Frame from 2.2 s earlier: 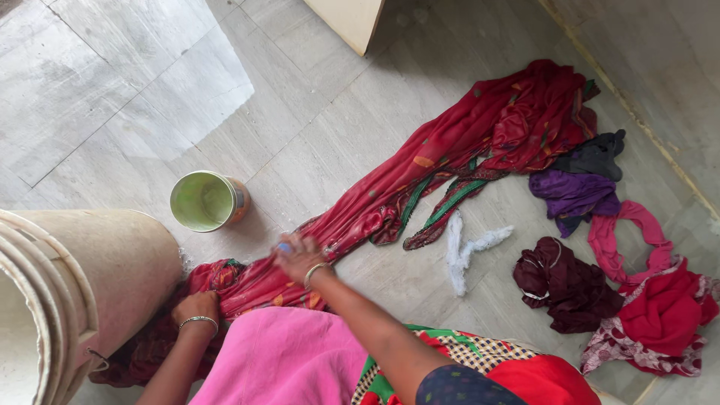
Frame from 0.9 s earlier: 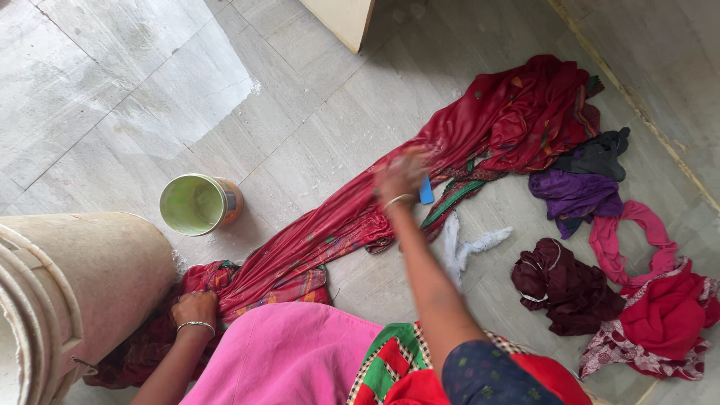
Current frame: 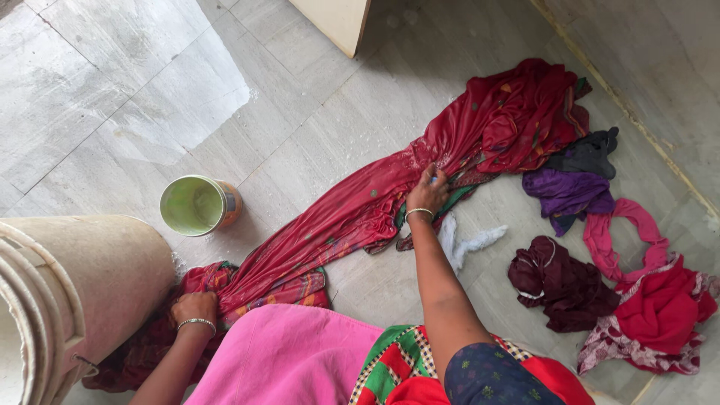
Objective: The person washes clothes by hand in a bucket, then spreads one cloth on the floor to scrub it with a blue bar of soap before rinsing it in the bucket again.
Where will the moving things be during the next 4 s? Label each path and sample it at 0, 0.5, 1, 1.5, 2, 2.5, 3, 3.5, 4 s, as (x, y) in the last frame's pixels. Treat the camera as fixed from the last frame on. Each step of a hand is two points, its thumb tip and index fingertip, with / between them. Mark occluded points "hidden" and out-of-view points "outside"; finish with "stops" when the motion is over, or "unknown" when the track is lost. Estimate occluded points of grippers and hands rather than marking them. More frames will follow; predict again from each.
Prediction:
long red patterned cloth: (354, 211) (344, 211) (326, 227) (322, 239) (316, 235) (305, 244) (320, 237) (331, 230) (319, 239)
blue soap bar: (434, 179) (374, 215) (292, 264) (404, 180) (393, 186) (376, 196) (376, 196) (376, 196) hidden
left hand: (204, 305)/(203, 308) (257, 292)/(251, 251) (248, 285)/(254, 279) (243, 286)/(251, 279) stops
right hand: (422, 176)/(435, 161) (328, 218)/(328, 213) (258, 247)/(252, 240) (402, 177)/(424, 160) (316, 217)/(323, 189) (306, 226)/(315, 199) (426, 164)/(445, 151) (285, 253)/(288, 221) (349, 187)/(374, 174)

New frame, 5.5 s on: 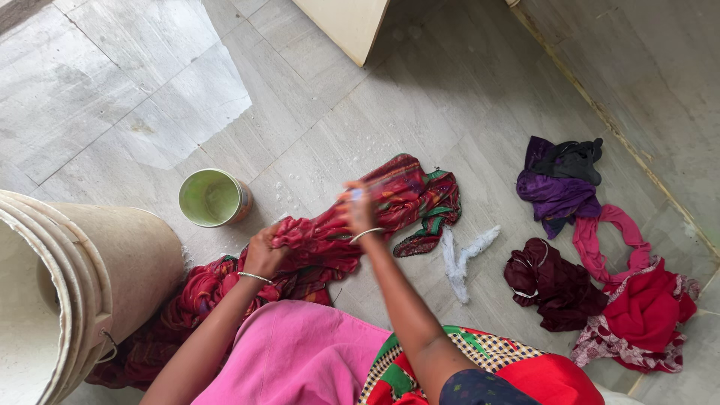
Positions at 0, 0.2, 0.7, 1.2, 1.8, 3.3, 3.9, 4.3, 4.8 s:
long red patterned cloth: (315, 242) (314, 230) (313, 220) (306, 249) (303, 250) (311, 242) (315, 240) (298, 253) (314, 240)
blue soap bar: (354, 195) (383, 184) (478, 147) (444, 150) (400, 154) (400, 154) (400, 154) (400, 154) (407, 178)
left hand: (290, 246)/(288, 223) (268, 223)/(264, 203) (268, 242)/(282, 228) (269, 280)/(277, 271) (269, 280)/(277, 272) (269, 277)/(278, 269) stops
right hand: (346, 195)/(346, 184) (408, 206)/(400, 176) (477, 154)/(474, 136) (300, 235)/(300, 227) (376, 196)/(398, 179) (347, 200)/(356, 173) (432, 174)/(449, 161) (297, 248)/(304, 218) (404, 200)/(406, 183)

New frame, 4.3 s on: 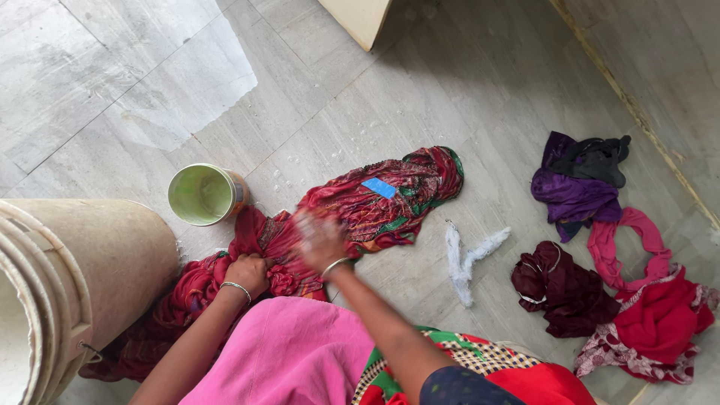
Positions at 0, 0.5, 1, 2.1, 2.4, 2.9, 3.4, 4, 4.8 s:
long red patterned cloth: (295, 250) (312, 237) (306, 241) (382, 163) (313, 191) (350, 202) (362, 167) (364, 206) (358, 185)
blue soap bar: (379, 188) (404, 198) (435, 305) stops
left hand: (264, 275)/(272, 266) (267, 276)/(276, 263) (272, 282)/(274, 259) (379, 145)/(380, 134) (350, 211)/(333, 188) (383, 154)/(358, 140) (405, 182)/(390, 165) (377, 170)/(342, 153) (348, 192)/(340, 179)
right hand: (294, 245)/(301, 214) (407, 196)/(409, 179) (444, 212)/(443, 203) (420, 132)/(421, 128) (365, 203)/(377, 192) (373, 162)/(381, 155) (399, 181)/(409, 173) (390, 184)/(404, 171) (393, 190)/(398, 192)

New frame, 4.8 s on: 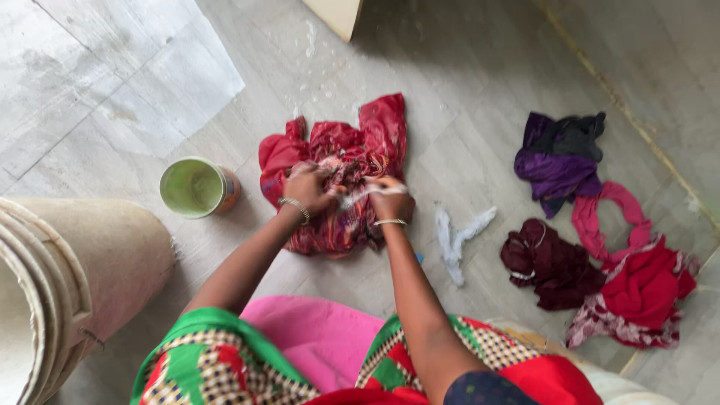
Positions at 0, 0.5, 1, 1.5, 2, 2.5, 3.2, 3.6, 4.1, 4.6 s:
long red patterned cloth: (338, 180) (344, 193) (332, 194) (342, 198) (335, 195) (331, 209) (326, 207) (329, 213) (348, 179) (333, 199)
left hand: (328, 188)/(320, 175) (359, 156)/(330, 137) (329, 205)/(318, 196) (347, 165)/(316, 147) (344, 203)/(329, 197) (290, 156)/(259, 139) (328, 202)/(309, 194) (297, 168)/(280, 156) (359, 174)/(350, 153) (310, 200)/(307, 180)
right hand: (373, 182)/(378, 185) (351, 169)/(364, 151) (349, 189)/(352, 189) (362, 173)/(370, 175) (358, 192)/(366, 185) (408, 176)/(425, 176) (336, 205)/(346, 205) (403, 177)/(410, 177) (362, 174)/(370, 162) (375, 171)/(388, 164)

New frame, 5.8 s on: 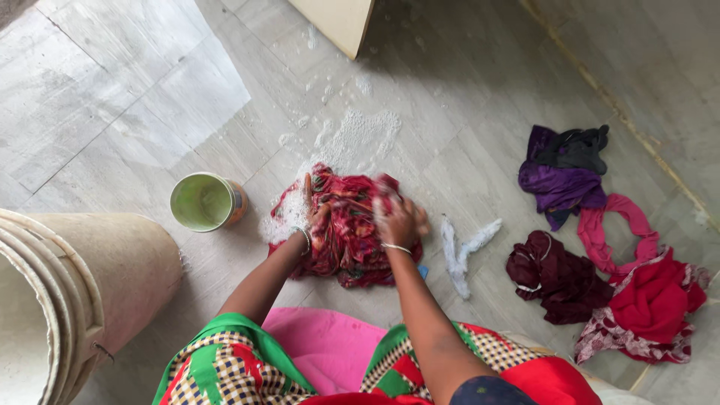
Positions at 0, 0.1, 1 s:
long red patterned cloth: (347, 227) (352, 234) (352, 210)
left hand: (339, 207)/(336, 186) (345, 194)/(320, 170) (350, 203)/(311, 171)
right hand: (379, 201)/(392, 195) (386, 207)/(396, 203) (388, 180)/(420, 168)

